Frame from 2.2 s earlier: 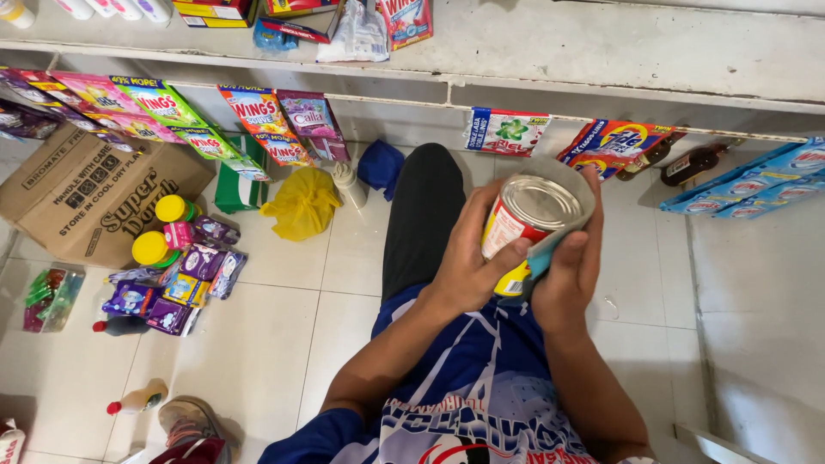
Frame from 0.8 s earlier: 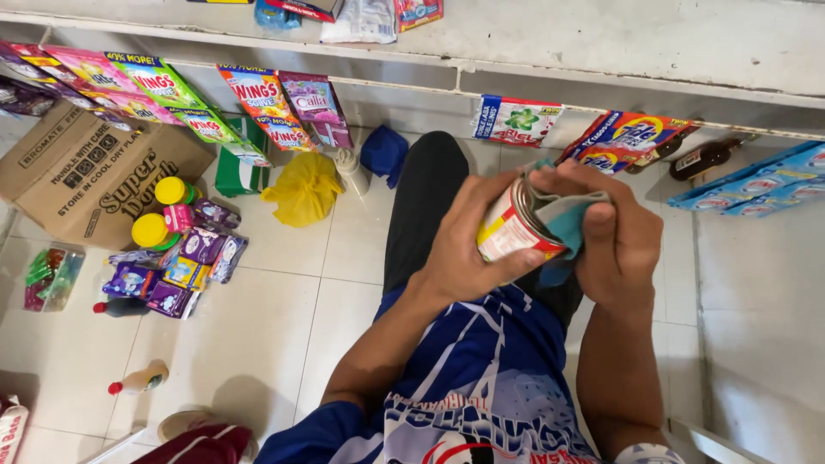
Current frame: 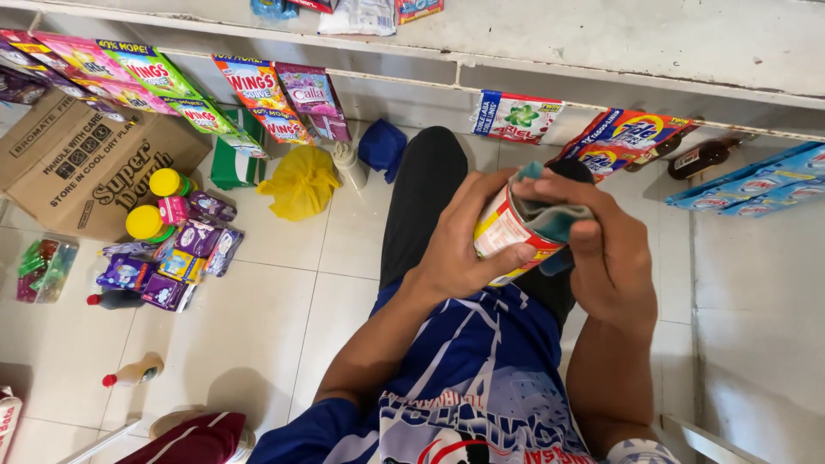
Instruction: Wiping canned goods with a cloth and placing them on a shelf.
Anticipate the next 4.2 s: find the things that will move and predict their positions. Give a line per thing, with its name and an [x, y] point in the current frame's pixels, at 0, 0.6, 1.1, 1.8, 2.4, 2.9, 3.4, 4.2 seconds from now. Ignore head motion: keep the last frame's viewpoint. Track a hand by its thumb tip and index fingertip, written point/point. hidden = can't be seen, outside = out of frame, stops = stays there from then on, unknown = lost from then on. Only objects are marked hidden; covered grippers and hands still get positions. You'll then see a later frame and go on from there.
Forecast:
red and yellow Alaska milk can: [513, 232] [509, 216] [518, 217] [510, 211] [499, 207] [495, 206] [496, 194] [540, 217]
teal, grey and blue cloth: [554, 219] [556, 216] [539, 257] [519, 258] [512, 251] [510, 250] [512, 232] [551, 264]
left hand: [531, 248]/[517, 172] [523, 239]/[498, 160] [517, 247]/[497, 161] [519, 242]/[491, 160] [480, 233]/[476, 151] [471, 220]/[469, 146] [451, 197]/[457, 141] [536, 242]/[515, 163]
right hand: [582, 225]/[545, 187] [584, 260]/[568, 183] [530, 254]/[585, 187] [513, 240]/[543, 170] [486, 256]/[533, 160] [490, 251]/[527, 165] [502, 225]/[534, 145] [556, 255]/[583, 172]

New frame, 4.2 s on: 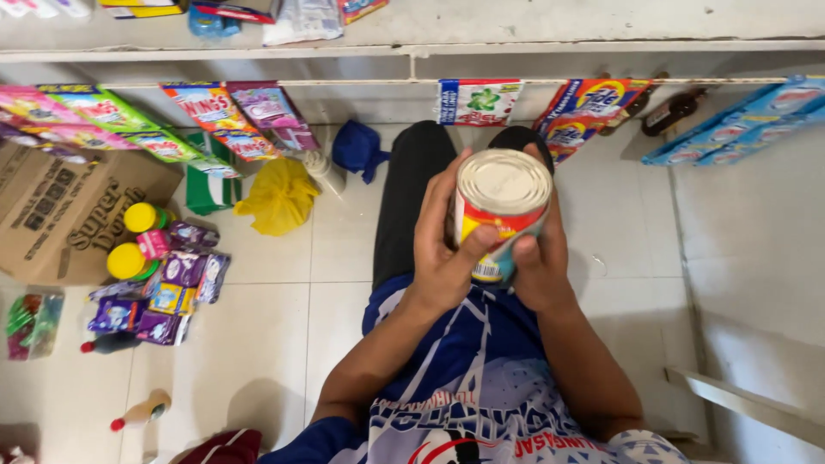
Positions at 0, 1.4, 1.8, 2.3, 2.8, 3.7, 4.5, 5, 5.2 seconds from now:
red and yellow Alaska milk can: [500, 206] [481, 205] [475, 203] [448, 195] [474, 202] [487, 203] stops
teal, grey and blue cloth: [518, 251] [515, 233] [510, 229] [471, 234] [492, 243] [499, 250] [518, 229] [516, 226] [504, 239]
left hand: [497, 232]/[469, 155] [477, 226]/[462, 151] [469, 219]/[456, 149] [438, 207]/[424, 144] [470, 217]/[454, 147] [488, 220]/[469, 151] [485, 216]/[466, 146] stops
right hand: [521, 243]/[540, 156] [509, 235]/[522, 151] [500, 230]/[517, 147] [455, 230]/[478, 146] [477, 243]/[506, 164] [496, 245]/[522, 169] [510, 229]/[519, 150] [511, 219]/[520, 142] [494, 236]/[514, 160]

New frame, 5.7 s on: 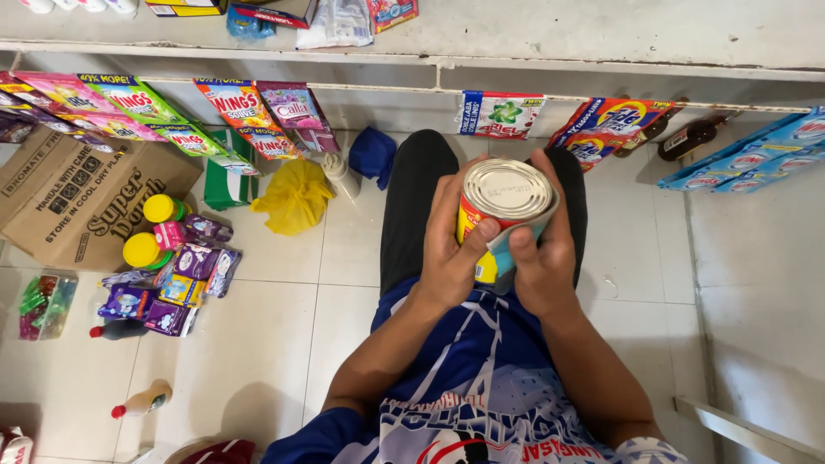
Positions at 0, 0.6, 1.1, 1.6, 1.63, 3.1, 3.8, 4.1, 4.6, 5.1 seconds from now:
red and yellow Alaska milk can: [503, 210] [499, 211] [502, 212] [503, 208] [504, 208] [509, 231] [511, 236] [510, 227] [490, 220] [513, 233]
teal, grey and blue cloth: [522, 242] [512, 246] [514, 248] [512, 248] [514, 248] [544, 228] [549, 200] [543, 246] [500, 277] [520, 171]
left hand: [498, 222]/[484, 155] [496, 221]/[480, 157] [502, 224]/[484, 158] [500, 224]/[485, 158] [502, 225]/[486, 157] [523, 235]/[513, 173] [523, 237]/[510, 175] [507, 236]/[497, 170] [480, 234]/[468, 162] [504, 274]/[492, 174]
right hand: [511, 233]/[537, 158] [505, 234]/[529, 160] [496, 244]/[524, 184] [507, 235]/[529, 166] [512, 233]/[533, 163] [555, 231]/[559, 159] [548, 225]/[582, 151] [571, 221]/[565, 188] [515, 262]/[515, 203] [566, 266]/[539, 204]

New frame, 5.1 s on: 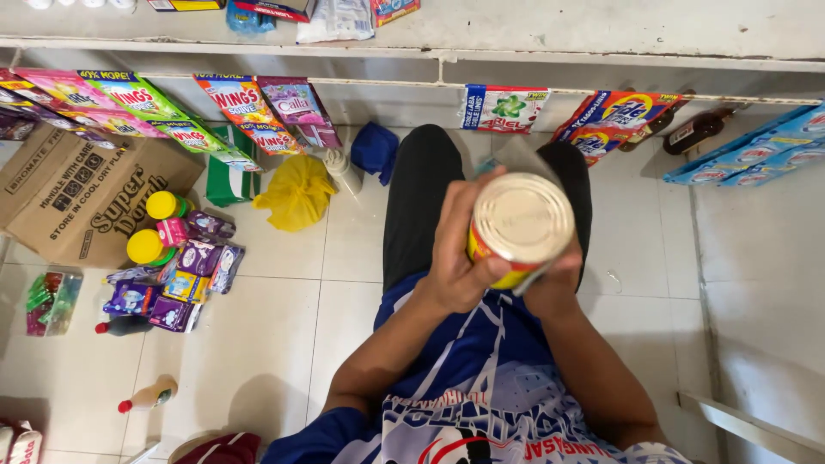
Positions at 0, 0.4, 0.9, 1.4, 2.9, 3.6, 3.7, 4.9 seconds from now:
red and yellow Alaska milk can: [520, 228] [525, 219] [523, 220] [505, 231] [508, 239] [505, 221] [499, 216] [513, 223]
teal, grey and blue cloth: [526, 165] [533, 266] [569, 191] [534, 213] [534, 216] [549, 221] [547, 219] [521, 260]
left hand: [511, 270]/[498, 167] [504, 236]/[491, 156] [544, 254]/[505, 159] [538, 249]/[518, 190] [544, 262]/[525, 196] [526, 240]/[496, 159] [514, 237]/[483, 156] [520, 247]/[499, 162]
right hand: [572, 262]/[544, 198] [568, 259]/[558, 187] [556, 234]/[556, 202] [538, 235]/[519, 209] [549, 254]/[524, 211] [579, 248]/[562, 181] [564, 251]/[548, 201] [536, 258]/[575, 173]

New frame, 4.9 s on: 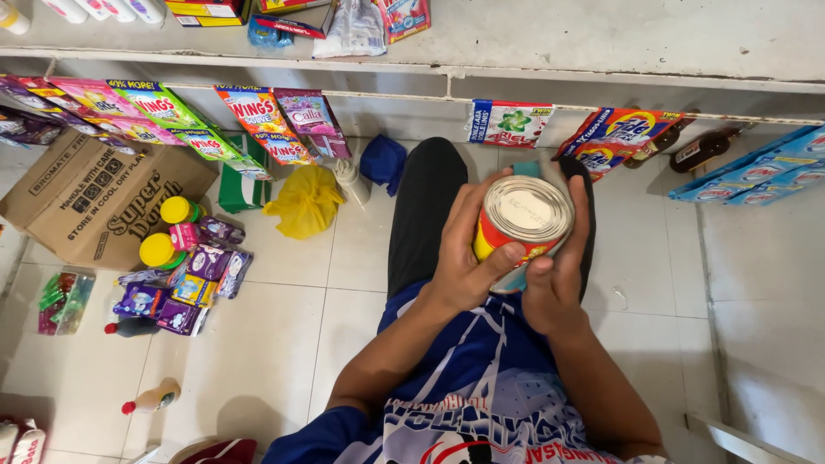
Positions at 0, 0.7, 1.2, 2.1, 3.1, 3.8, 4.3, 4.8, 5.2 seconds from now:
red and yellow Alaska milk can: [521, 228] [511, 222] [526, 230] [514, 219] [508, 221] [498, 213] [502, 228] [526, 215] [538, 225]
teal, grey and blue cloth: [528, 264] [514, 277] [536, 268] [518, 269] [518, 271] [518, 260] [527, 268] [543, 251] [588, 220]
left hand: [528, 251]/[508, 171] [511, 243]/[494, 164] [532, 251]/[513, 172] [518, 244]/[497, 170] [515, 242]/[488, 172] [495, 224]/[469, 168] [494, 248]/[467, 176] [510, 220]/[493, 164] [570, 280]/[528, 178]
right hand: [543, 263]/[581, 182] [538, 257]/[552, 179] [578, 251]/[559, 177] [528, 260]/[549, 192] [538, 254]/[538, 187] [517, 249]/[531, 188] [542, 262]/[538, 189] [573, 235]/[578, 174] [610, 243]/[611, 170]

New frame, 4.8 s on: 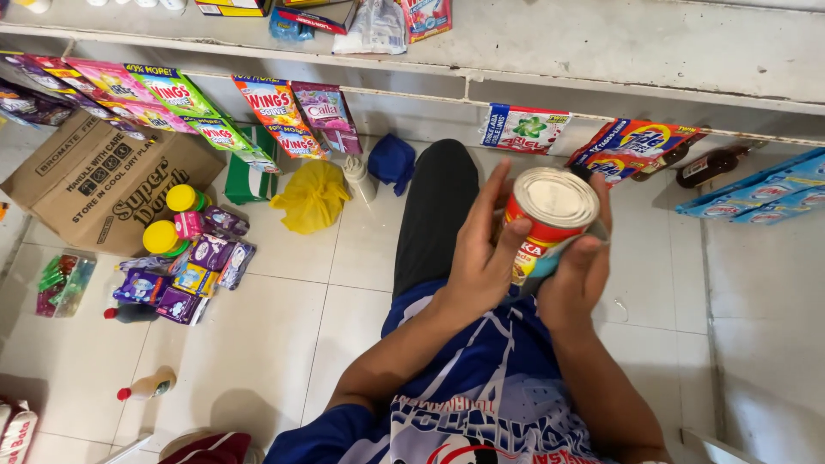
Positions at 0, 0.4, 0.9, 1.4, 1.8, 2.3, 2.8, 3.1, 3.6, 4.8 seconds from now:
red and yellow Alaska milk can: [545, 219] [557, 229] [515, 227] [529, 206] [509, 190] [481, 182] [506, 197] [514, 199] [532, 217] [556, 227]
teal, grey and blue cloth: [561, 255] [608, 226] [540, 273] [532, 292] [529, 271] [559, 235] [526, 239] [541, 232] [559, 246] [590, 242]
left hand: [530, 223]/[514, 166] [587, 286]/[549, 182] [523, 263]/[493, 171] [559, 260]/[495, 169] [537, 231]/[478, 154] [494, 193]/[455, 143] [519, 225]/[489, 153] [533, 227]/[491, 156] [548, 245]/[516, 166] [573, 279]/[548, 170]
right hand: [593, 241]/[599, 180] [631, 250]/[634, 178] [572, 252]/[543, 219] [588, 223]/[551, 217] [572, 214]/[532, 208] [617, 249]/[585, 203] [554, 225]/[551, 141] [533, 228]/[569, 161] [585, 239]/[587, 163] [638, 239]/[590, 169]

